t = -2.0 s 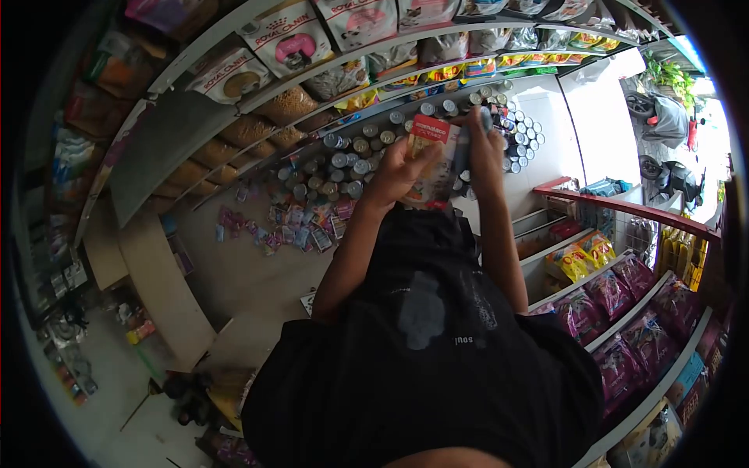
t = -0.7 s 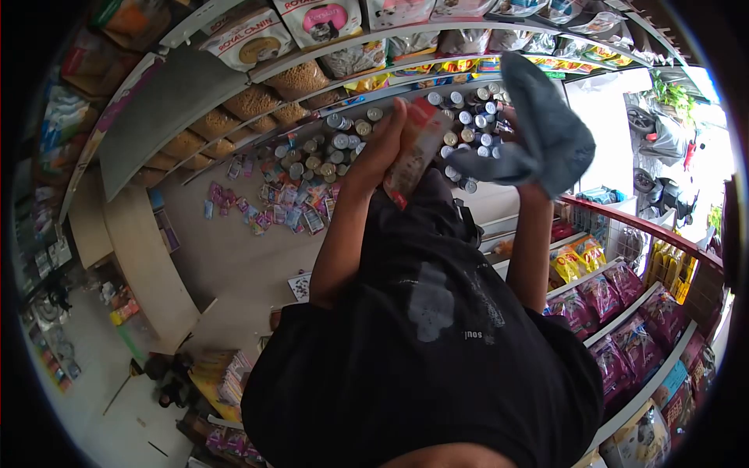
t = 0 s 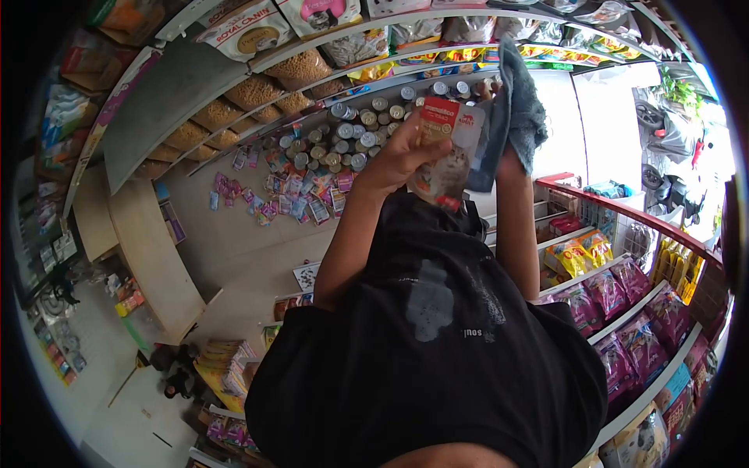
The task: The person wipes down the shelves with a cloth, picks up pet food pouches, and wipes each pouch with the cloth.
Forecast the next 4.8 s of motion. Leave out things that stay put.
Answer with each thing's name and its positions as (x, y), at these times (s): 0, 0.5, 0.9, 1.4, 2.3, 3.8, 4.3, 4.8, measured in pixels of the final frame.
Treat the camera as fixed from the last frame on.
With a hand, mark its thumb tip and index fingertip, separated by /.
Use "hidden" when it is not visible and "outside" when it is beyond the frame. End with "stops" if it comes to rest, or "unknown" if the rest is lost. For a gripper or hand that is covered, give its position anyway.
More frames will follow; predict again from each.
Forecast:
blue cleaning cloth: (515, 111) (498, 144) (470, 135) (476, 119) (509, 104) hidden outside outside
red pet food pouch with cat picture: (446, 152) (451, 163) (442, 175) (427, 134) (452, 115) hidden hidden hidden
left hand: (447, 156)/(453, 126) (461, 144)/(466, 130) (454, 132)/(463, 123) (425, 104)/(434, 108) (439, 98)/(444, 100) unknown
right hand: (482, 106)/(493, 88) (492, 137)/(500, 119) (496, 117)/(484, 125) (506, 103)/(490, 104) (534, 107)/(520, 93) unknown

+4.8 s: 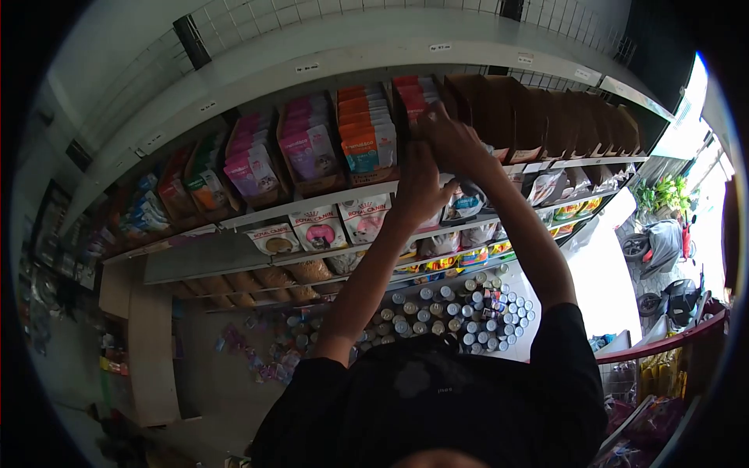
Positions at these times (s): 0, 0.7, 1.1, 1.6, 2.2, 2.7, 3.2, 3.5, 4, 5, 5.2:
blue cleaning cloth: (468, 181) (459, 199) (461, 204) (460, 199) (481, 320) (467, 329) (381, 355) (321, 367) (276, 335) (152, 359) (145, 355)
left hand: (446, 184)/(434, 143) (435, 193)/(426, 138) (431, 190)/(418, 137) (438, 180)/(427, 136) (496, 305)/(495, 288) (456, 289)/(457, 286) (344, 359)/(352, 355) (278, 337)/(290, 338) (229, 325)/(238, 316) (141, 331)/(144, 322) (132, 331)/(134, 320)
right hand: (425, 137)/(427, 128) (425, 160)/(426, 157) (424, 164)/(423, 156) (437, 158)/(432, 140) (493, 303)/(483, 292) (490, 326)/(487, 328) (436, 338)/(416, 330) (391, 362)/(358, 355) (345, 340)/(326, 333) (164, 388)/(172, 391) (157, 373)/(163, 372)

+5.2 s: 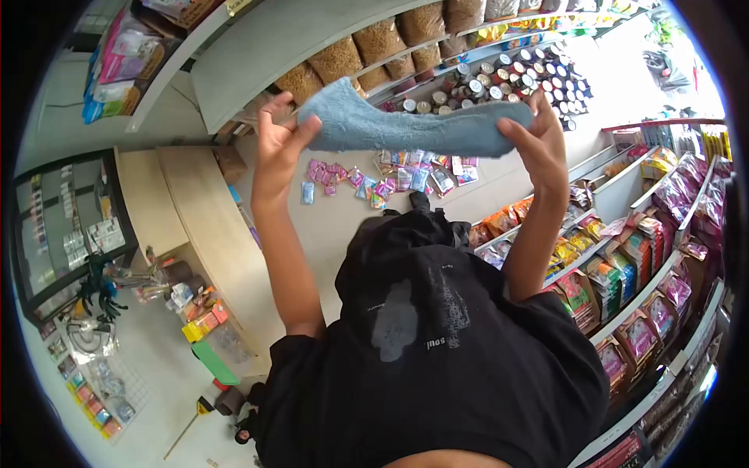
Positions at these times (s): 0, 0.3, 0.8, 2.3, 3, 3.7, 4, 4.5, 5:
blue cleaning cloth: (410, 129) (369, 134) (290, 170) (376, 230) (447, 162) (418, 207) (430, 178) (441, 173) (451, 186)
left hand: (313, 118)/(303, 96) (302, 141)/(295, 105) (241, 172)/(237, 159) (331, 187)/(344, 173) (430, 183)/(434, 167) (399, 211)/(400, 210) (385, 195)/(384, 197) (384, 193)/(382, 195) (392, 191)/(390, 194)
right hand: (509, 121)/(508, 116) (467, 140)/(468, 129) (383, 181)/(389, 171) (426, 252)/(423, 253) (433, 185)/(441, 178) (442, 194)/(431, 200) (437, 170)/(436, 175) (452, 168)/(446, 168) (457, 179)/(457, 182)

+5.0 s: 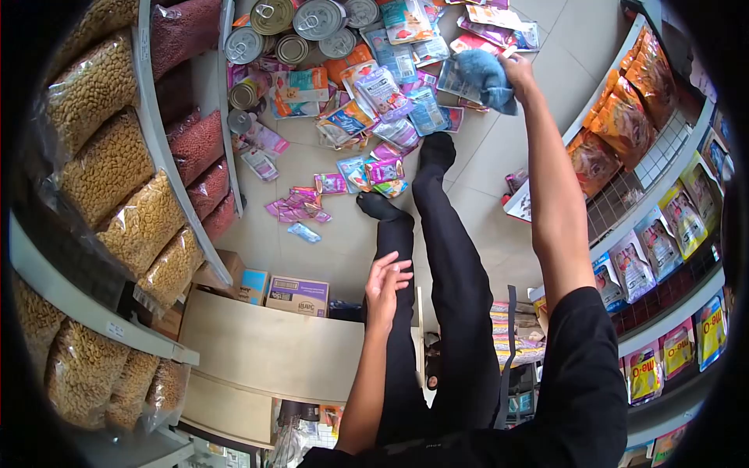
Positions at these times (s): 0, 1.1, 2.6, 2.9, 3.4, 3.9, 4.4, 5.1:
blue cleaning cloth: (486, 78) (409, 77) (381, 127) (394, 203) (372, 303) (390, 339) (359, 346) (397, 306)
red and gold pet food pouch: (477, 47) (348, 163) (339, 191) (359, 210) (340, 265) (311, 301) (326, 305) (298, 366)
red and yellow pet food pouch: hidden hidden (356, 112) (364, 177) (354, 263) (329, 314) (338, 316) (263, 362)
left hand: (396, 266)/(396, 254) (339, 144)/(342, 145) (321, 169)/(342, 166) (331, 198)/(353, 188) (315, 259)/(330, 242) (295, 300)/(315, 263) (298, 307)/(294, 276) (290, 376)/(263, 313)
right hand: (489, 60)/(491, 61) (424, 50)/(443, 53) (378, 111)/(388, 100) (381, 197)/(388, 190) (378, 289)/(382, 285) (353, 341)/(350, 333) (345, 332)/(345, 300) (452, 283)/(433, 272)

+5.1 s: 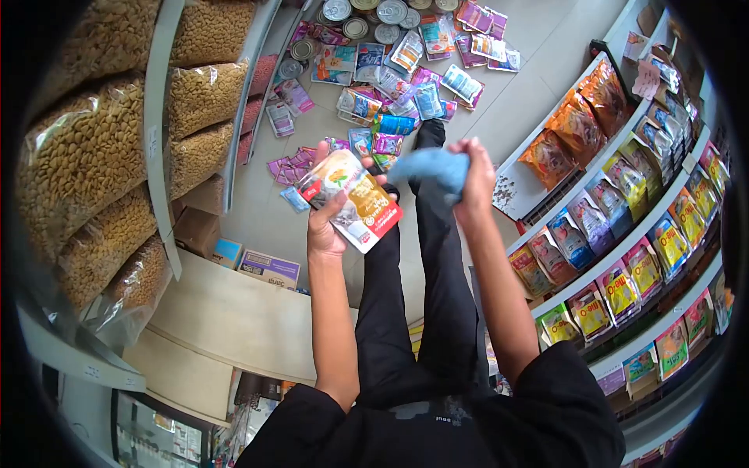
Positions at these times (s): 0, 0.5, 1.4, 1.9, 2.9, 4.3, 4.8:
blue cleaning cloth: (431, 171) (412, 317) outside outside hidden hidden hidden
red and gold pet food pouch: (355, 197) (354, 355) outside outside hidden hidden hidden
red and yellow pet food pouch: (318, 193) (361, 380) outside outside hidden hidden hidden
left hand: (348, 200)/(338, 145) (363, 353)/(367, 302) outside unknown
right hand: (472, 144)/(457, 145) (396, 350)/(404, 324) outside outside unknown

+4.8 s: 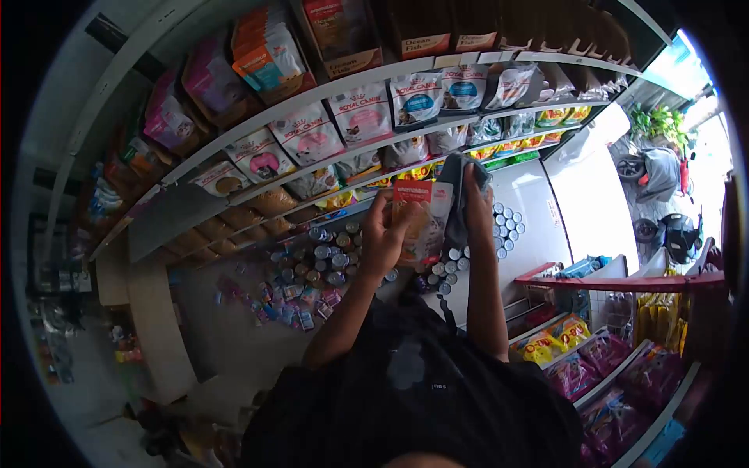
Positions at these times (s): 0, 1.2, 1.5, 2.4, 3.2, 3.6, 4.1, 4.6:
blue cleaning cloth: (460, 197) (411, 219) (426, 203) (423, 231) (423, 249) (450, 216) (432, 244) (373, 31)
red and gold pet food pouch: (419, 222) (347, 225) (331, 232) (350, 241) (381, 256) (381, 244) (356, 227) (343, 228)
red and yellow pet food pouch: hidden (379, 226) (366, 238) (383, 240) (398, 274) (406, 251) (390, 222) (333, 3)
left hand: (413, 206)/(407, 200) (366, 235)/(370, 225) (358, 242)/(362, 231) (367, 249)/(373, 237) (395, 272)/(400, 259) (397, 256)/(399, 245) (373, 230)/(376, 219) (343, 209)/(354, 202)
right hand: (461, 175)/(452, 178) (405, 192)/(401, 197) (456, 186)/(432, 178) (397, 216)/(406, 204) (425, 233)/(430, 224) (448, 210)/(447, 206) (418, 208)/(420, 196) outside

